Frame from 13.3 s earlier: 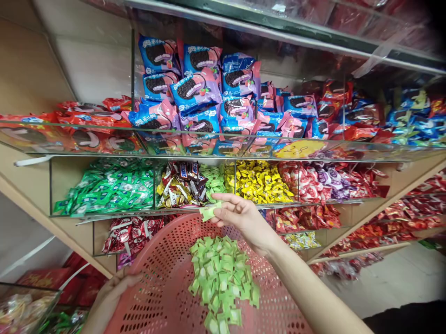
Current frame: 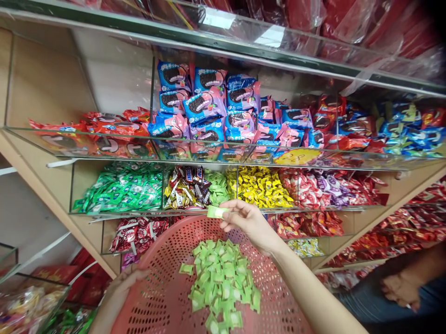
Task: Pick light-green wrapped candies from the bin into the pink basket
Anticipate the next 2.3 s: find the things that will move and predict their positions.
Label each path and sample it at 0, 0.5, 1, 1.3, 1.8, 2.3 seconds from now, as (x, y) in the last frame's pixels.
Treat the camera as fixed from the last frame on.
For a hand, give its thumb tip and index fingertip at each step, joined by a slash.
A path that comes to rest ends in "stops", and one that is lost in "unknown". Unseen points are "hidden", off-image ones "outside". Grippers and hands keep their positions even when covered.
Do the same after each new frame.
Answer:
right hand: (225, 215)/(220, 208) (223, 215)/(224, 214) (224, 215)/(221, 212) (223, 212)/(224, 202) (222, 214)/(221, 202) (222, 196)/(219, 194)

